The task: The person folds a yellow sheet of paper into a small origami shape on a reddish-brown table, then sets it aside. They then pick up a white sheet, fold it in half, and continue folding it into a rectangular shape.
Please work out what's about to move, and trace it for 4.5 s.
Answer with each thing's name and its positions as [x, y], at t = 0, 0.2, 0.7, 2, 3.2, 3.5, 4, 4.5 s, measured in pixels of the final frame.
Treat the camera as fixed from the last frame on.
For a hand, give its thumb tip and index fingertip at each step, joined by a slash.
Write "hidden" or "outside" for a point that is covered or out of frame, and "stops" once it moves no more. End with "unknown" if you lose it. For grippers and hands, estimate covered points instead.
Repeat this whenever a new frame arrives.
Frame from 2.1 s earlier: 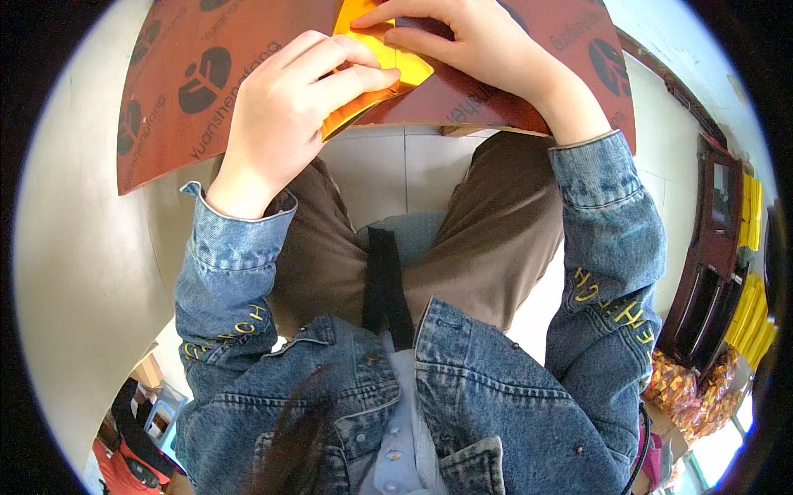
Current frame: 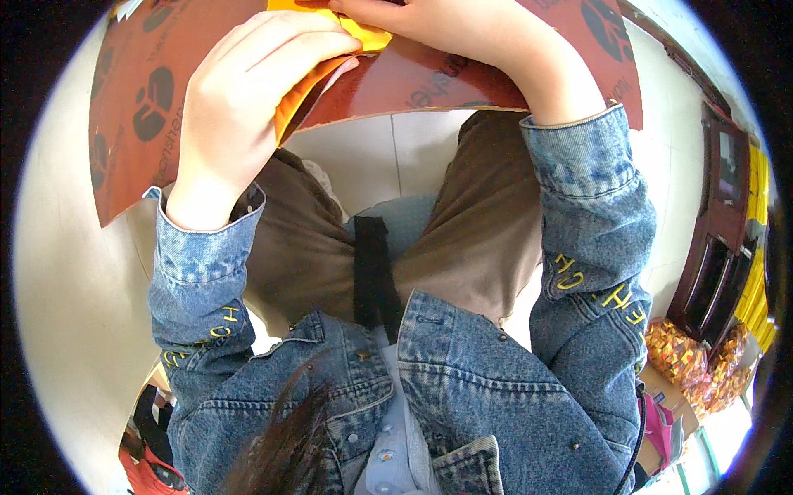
shiny yellow origami paper: [335, 37] [335, 36] [342, 42] [321, 35] [329, 33] [328, 27] [334, 30] [305, 19]
left hand: [328, 67]/[348, 38] [333, 60]/[344, 34] [317, 78]/[336, 52] [297, 15]/outside [301, 84]/[338, 44] [315, 91]/[338, 43] [334, 88]/[351, 40] [335, 92]/[354, 40]
right hand: [345, 4]/outside [346, 6]/outside [354, 10]/outside [352, 10]/outside [371, 5]/outside [358, 0]/outside stops

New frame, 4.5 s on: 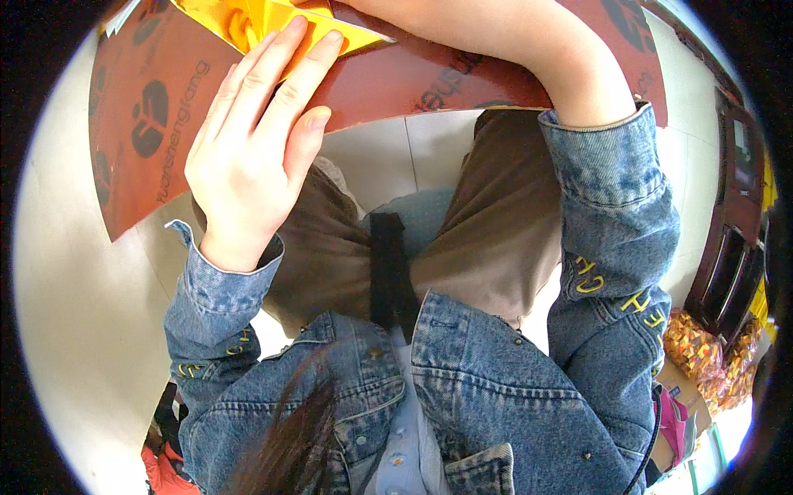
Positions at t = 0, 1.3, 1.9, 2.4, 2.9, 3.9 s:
shiny yellow origami paper: [283, 21] [275, 14] [273, 17] [266, 29] [274, 32] [269, 22]
left hand: [327, 97]/[341, 39] [351, 108]/[339, 36] [350, 104]/[343, 34] [338, 115]/[333, 46] [355, 139]/[344, 53] [354, 141]/[308, 51]
right hand: outside [337, 6]/outside outside outside outside outside

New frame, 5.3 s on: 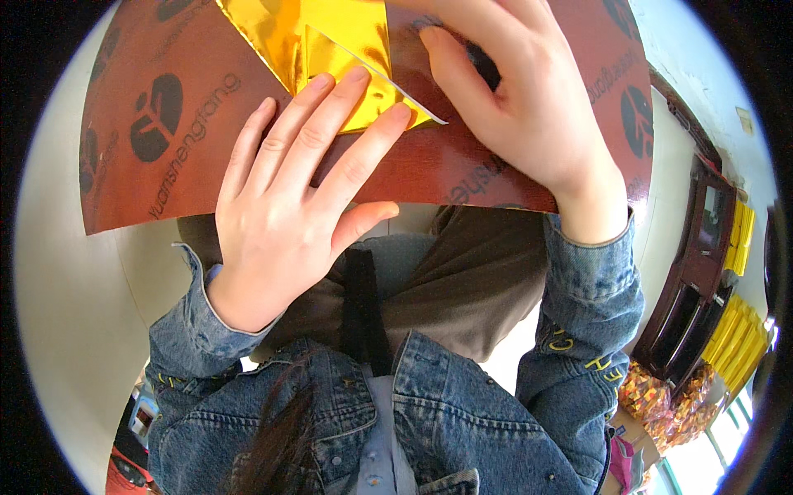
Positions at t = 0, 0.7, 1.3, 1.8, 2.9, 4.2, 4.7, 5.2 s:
shiny yellow origami paper: [332, 52] [357, 19] [361, 6] outside outside outside outside outside
left hand: [394, 204]/[389, 108] [393, 148]/[389, 60] [386, 121]/[390, 41] [395, 115]/[410, 34] [313, 108]/[336, 45] outside outside unknown
right hand: [435, 46]/outside [465, 109]/[410, 78] [512, 103]/[470, 59] [476, 65]/[423, 19] [438, 87]/[409, 29] [442, 74]/[428, 11] [438, 77]/[429, 19] [469, 70]/outside

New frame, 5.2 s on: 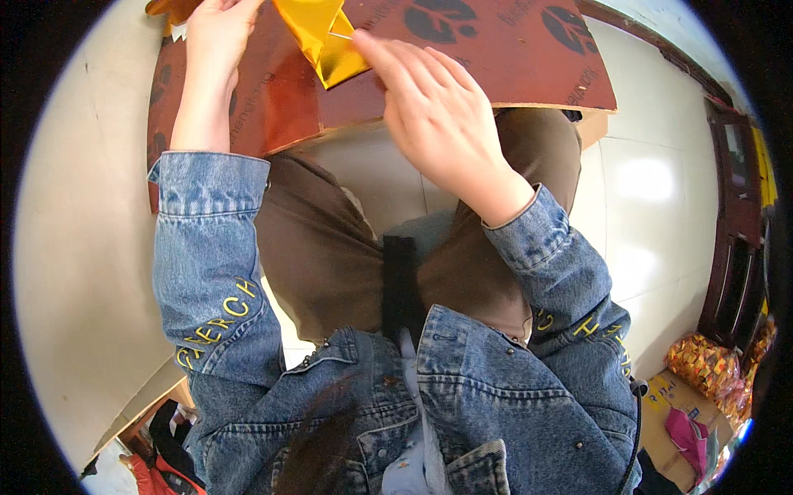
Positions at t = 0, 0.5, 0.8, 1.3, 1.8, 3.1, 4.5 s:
shiny yellow origami paper: [320, 30] [351, 27] [349, 54] [348, 60] [345, 42] [339, 49] [340, 76]
left hand: outside [297, 61]/[299, 38] [322, 113]/[326, 95] [319, 109]/[324, 78] [326, 93]/[332, 59] [325, 101]/[335, 59] [328, 94]/[336, 72]
right hand: [389, 95]/[360, 53] [433, 71]/outside [406, 30]/outside [343, 27]/[332, 13] [342, 21]/outside outside [325, 31]/[311, 19]

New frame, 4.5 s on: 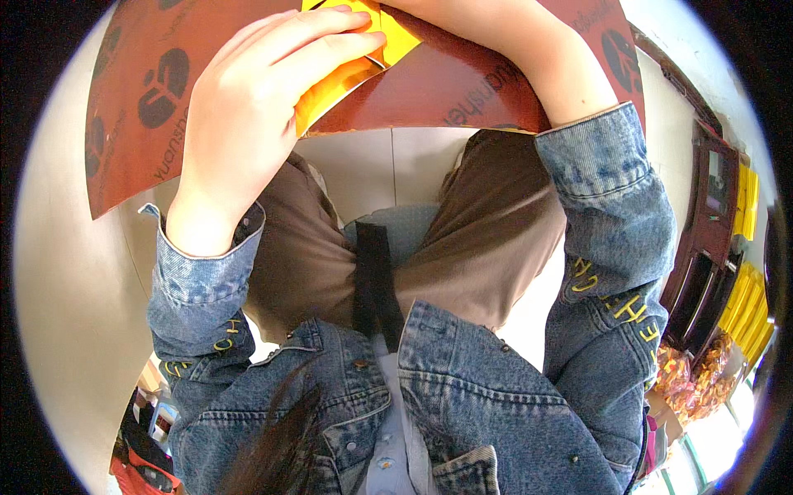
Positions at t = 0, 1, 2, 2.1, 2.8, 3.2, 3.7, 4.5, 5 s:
shiny yellow origami paper: [359, 43] [327, 50] [320, 69] [319, 69] [328, 56] [327, 56] [351, 36] [345, 26] [353, 34]
left hand: [343, 65]/[359, 37] [301, 83]/[318, 62] [304, 82]/[348, 34] [304, 82]/[348, 37] [319, 65]/[383, 42] [323, 71]/[393, 49] [337, 79]/[359, 50] [343, 26]/outside [308, 74]/[347, 46]

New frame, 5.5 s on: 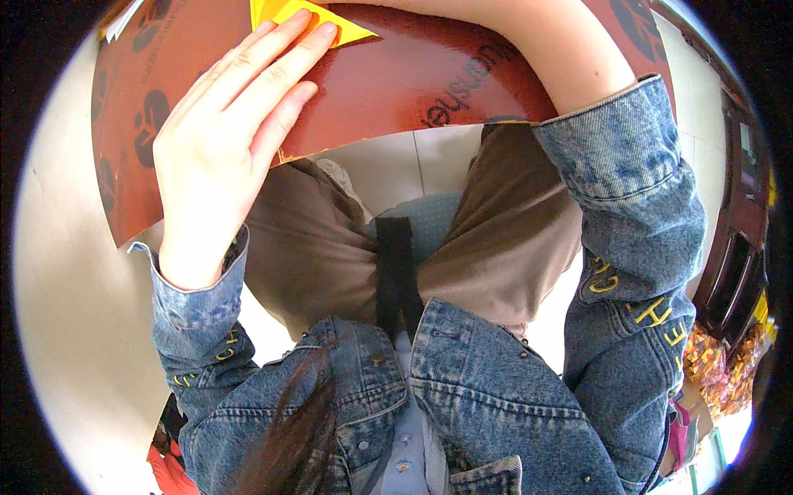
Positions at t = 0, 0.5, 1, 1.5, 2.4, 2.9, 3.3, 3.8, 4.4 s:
shiny yellow origami paper: [304, 21] [301, 18] [290, 28] [289, 29] [263, 49] [269, 45] [267, 41] [276, 42] [283, 17]
left hand: [286, 86]/[320, 31] [309, 110]/[332, 31] [316, 123]/[319, 39] [311, 119]/[323, 39] [336, 194]/[308, 73] [353, 199]/[319, 72] unknown
right hand: outside outside outside outside [265, 14]/outside [278, 14]/outside [280, 12]/outside [285, 13]/outside outside

